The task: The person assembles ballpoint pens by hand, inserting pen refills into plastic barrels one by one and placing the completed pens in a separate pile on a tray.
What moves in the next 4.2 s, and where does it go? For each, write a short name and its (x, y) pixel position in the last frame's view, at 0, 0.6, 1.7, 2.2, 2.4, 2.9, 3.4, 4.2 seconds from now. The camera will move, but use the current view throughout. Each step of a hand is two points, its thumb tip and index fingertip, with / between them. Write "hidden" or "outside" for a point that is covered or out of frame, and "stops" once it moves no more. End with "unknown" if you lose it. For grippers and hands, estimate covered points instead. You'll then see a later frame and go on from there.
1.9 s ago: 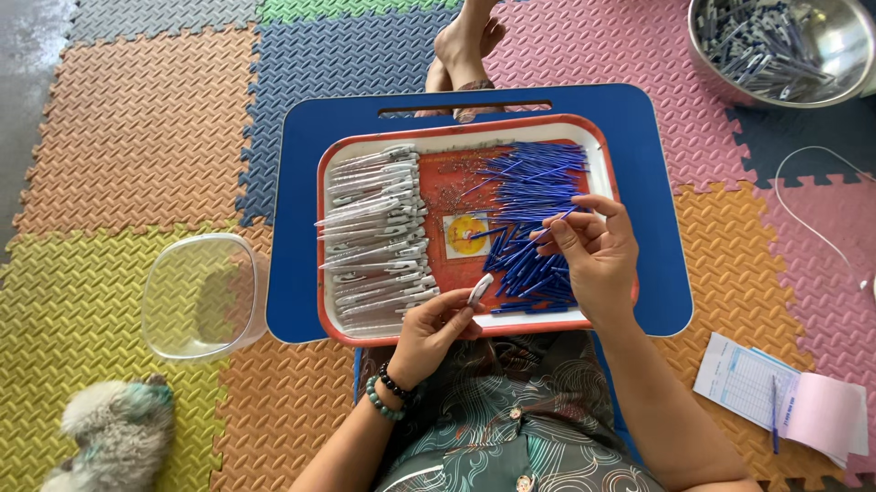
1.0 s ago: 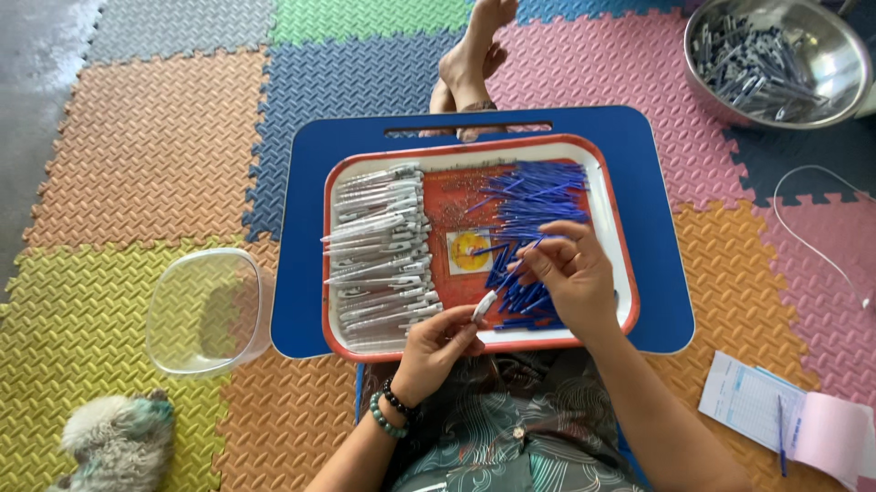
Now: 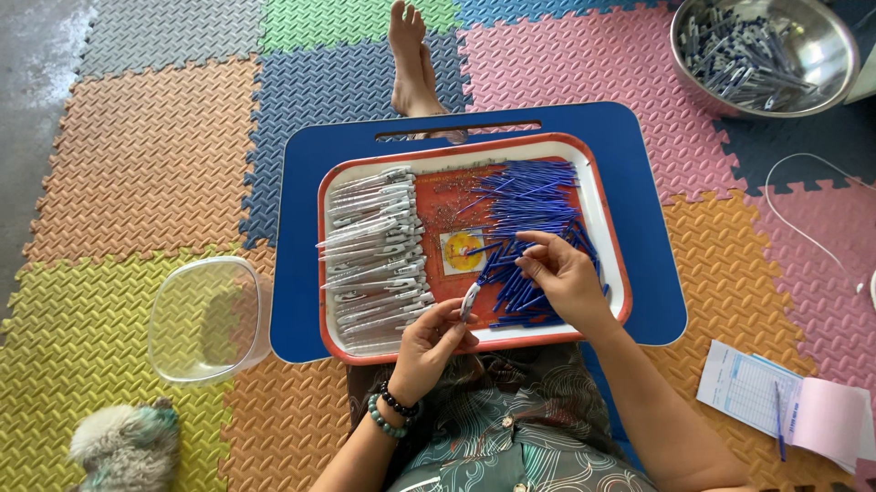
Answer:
blue pen plunger: (504, 264) (484, 274) (479, 269) (481, 277) (483, 273) (484, 279) hidden hidden
right hand: (520, 262)/(517, 237) (497, 280)/(491, 268) (491, 261)/(487, 259) (490, 272)/(484, 271) (489, 268)/(489, 255) (489, 267)/(485, 268) (480, 280)/(477, 284) (480, 275)/(480, 277)

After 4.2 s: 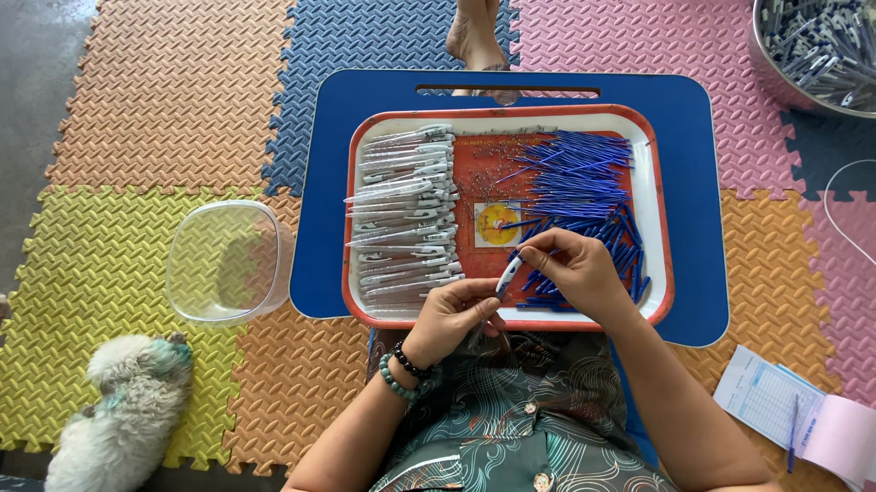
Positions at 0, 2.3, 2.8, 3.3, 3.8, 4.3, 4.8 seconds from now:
clear plastic container: (227, 262) (227, 262) (227, 262) (227, 262) (227, 262) (243, 282) (274, 299)
red and white tray: (505, 216) (505, 216) (505, 216) (505, 216) (505, 216) (505, 216) (526, 210)
white and clear pen barrel: (505, 280) (237, 258) stops
left hand: (497, 301)/(503, 280) (376, 439)/(353, 414) outside (363, 483)/(359, 443) (253, 320)/(228, 312) (294, 317)/(291, 311) (298, 314)/(284, 290)

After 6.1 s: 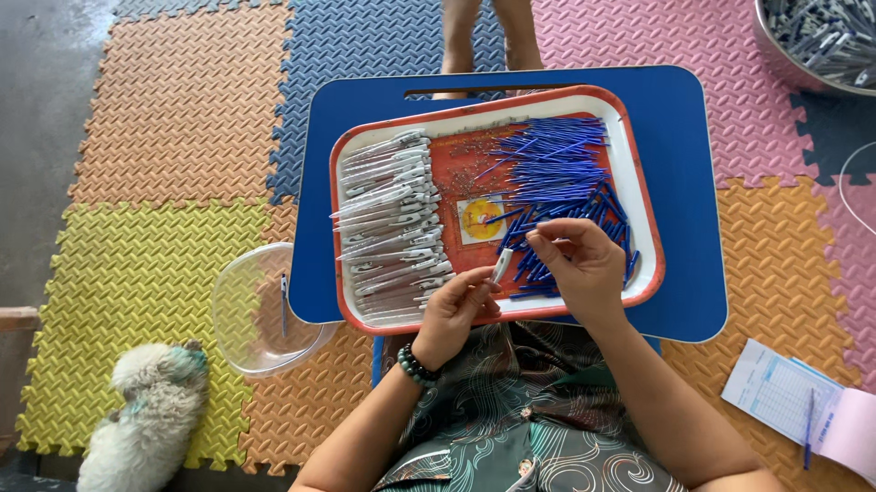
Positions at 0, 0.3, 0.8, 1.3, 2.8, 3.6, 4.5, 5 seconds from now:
right hand: (533, 239)/(542, 227) (520, 247)/(527, 233) (513, 256)/(515, 247) (569, 197)/(571, 192) (567, 265)/(566, 259) (541, 240)/(535, 238) (522, 241)/(521, 237) (513, 250)/(511, 250)

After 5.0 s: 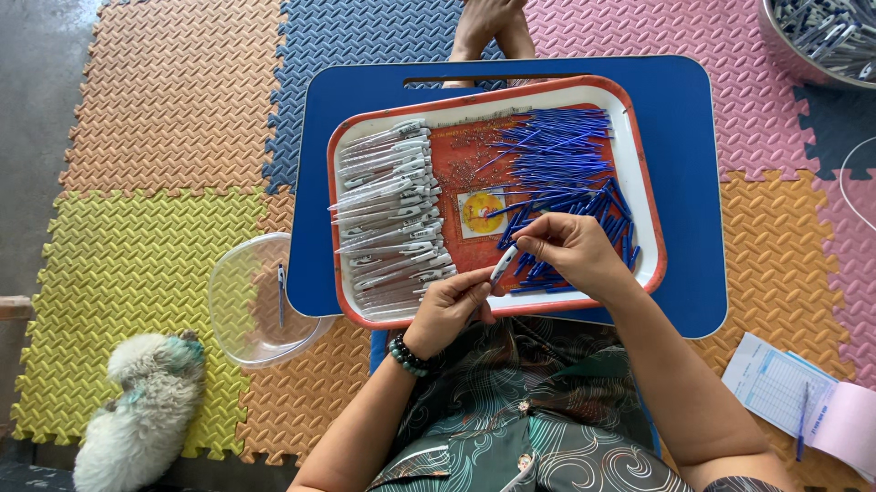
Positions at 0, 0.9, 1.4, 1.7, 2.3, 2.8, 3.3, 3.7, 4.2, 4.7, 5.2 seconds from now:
white and clear pen barrel: (498, 271) (487, 271) (230, 278) (249, 292) (290, 322) stops
white and clear pen barrel: hidden hidden hidden hidden (442, 249) (491, 273) (495, 274) (487, 266) (489, 256) (495, 259) (500, 263)
left hand: (489, 285)/(500, 267) (482, 291)/(491, 266) (228, 290)/(223, 278) (297, 269)/(293, 256) (431, 274)/(440, 257) (473, 296)/(481, 279) (476, 297)/(486, 282) (481, 284)/(488, 272) (478, 281)/(484, 265) (482, 283)/(489, 266) (484, 285)/(493, 269)
right hand: (516, 241)/(513, 240) (516, 223)/(511, 215) (499, 241)/(498, 238) (503, 262)/(505, 258) (522, 249)/(519, 247) (527, 241)/(526, 239) (518, 248)/(516, 229) (592, 187)/(596, 184) (588, 201)/(584, 201) (592, 206)/(590, 206) (556, 222)/(557, 212)

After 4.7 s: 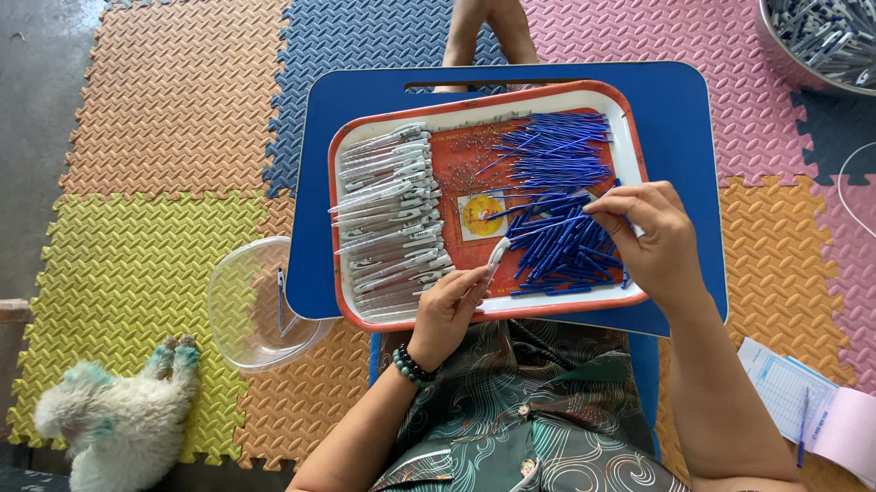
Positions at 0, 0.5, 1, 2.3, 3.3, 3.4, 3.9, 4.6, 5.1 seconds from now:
white and clear pen barrel: (494, 262) (499, 266) (482, 260) (509, 274) (506, 271) (506, 271) (507, 271) (509, 272) (319, 239)
left hand: (482, 286)/(488, 269) (484, 288)/(492, 272) (478, 287)/(480, 267) (487, 298)/(499, 274) (486, 296)/(496, 276) (487, 296)/(495, 275) (487, 297)/(496, 277) (488, 297)/(497, 279) (334, 275)/(329, 252)
right hand: (590, 209)/(588, 209) (554, 225)/(556, 215) (594, 257)/(596, 254) (544, 233)/(548, 223) (530, 240)/(522, 246) (529, 241)/(524, 251) (527, 239)/(530, 259) (527, 231)/(537, 264) (490, 216)/(494, 215)

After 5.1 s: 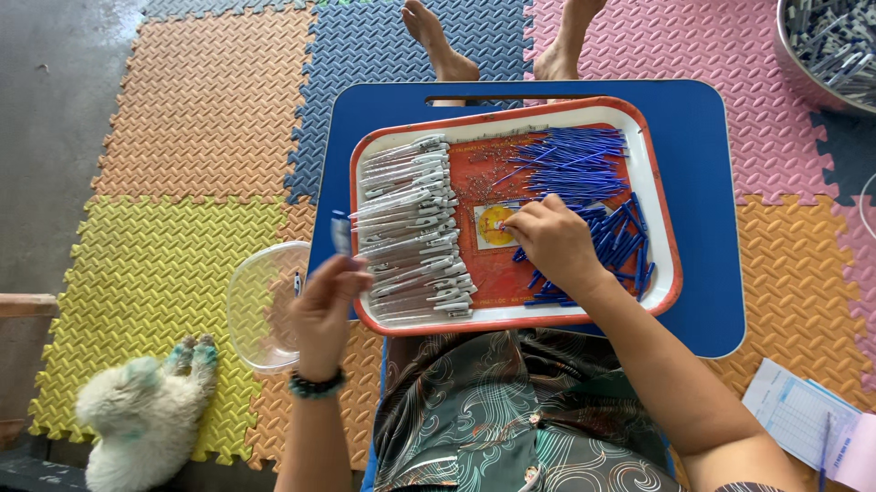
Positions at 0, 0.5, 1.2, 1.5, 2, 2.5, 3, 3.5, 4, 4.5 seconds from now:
white and clear pen barrel: (341, 243) (317, 281) (293, 320) stops
white and clear pen barrel: hidden hidden hidden (470, 281) (518, 280) (525, 287) (515, 283) (511, 275) stops
left hand: (353, 279)/(350, 256) (316, 287)/(315, 275) (404, 281)/(410, 269) (459, 298)/(467, 281) (504, 300)/(515, 285) (511, 305)/(521, 290) (510, 307)/(515, 289) (505, 302)/(505, 284) (508, 307)/(508, 290) (502, 303)/(503, 280)
right hand: (507, 227)/(511, 226) (499, 234)/(502, 229) (531, 290)/(532, 284) (528, 302)/(525, 291) (554, 278)/(558, 263) (547, 260)/(552, 246) (593, 223)/(592, 216) (584, 216)/(594, 216) (592, 222)/(593, 218) (583, 218)/(590, 216)

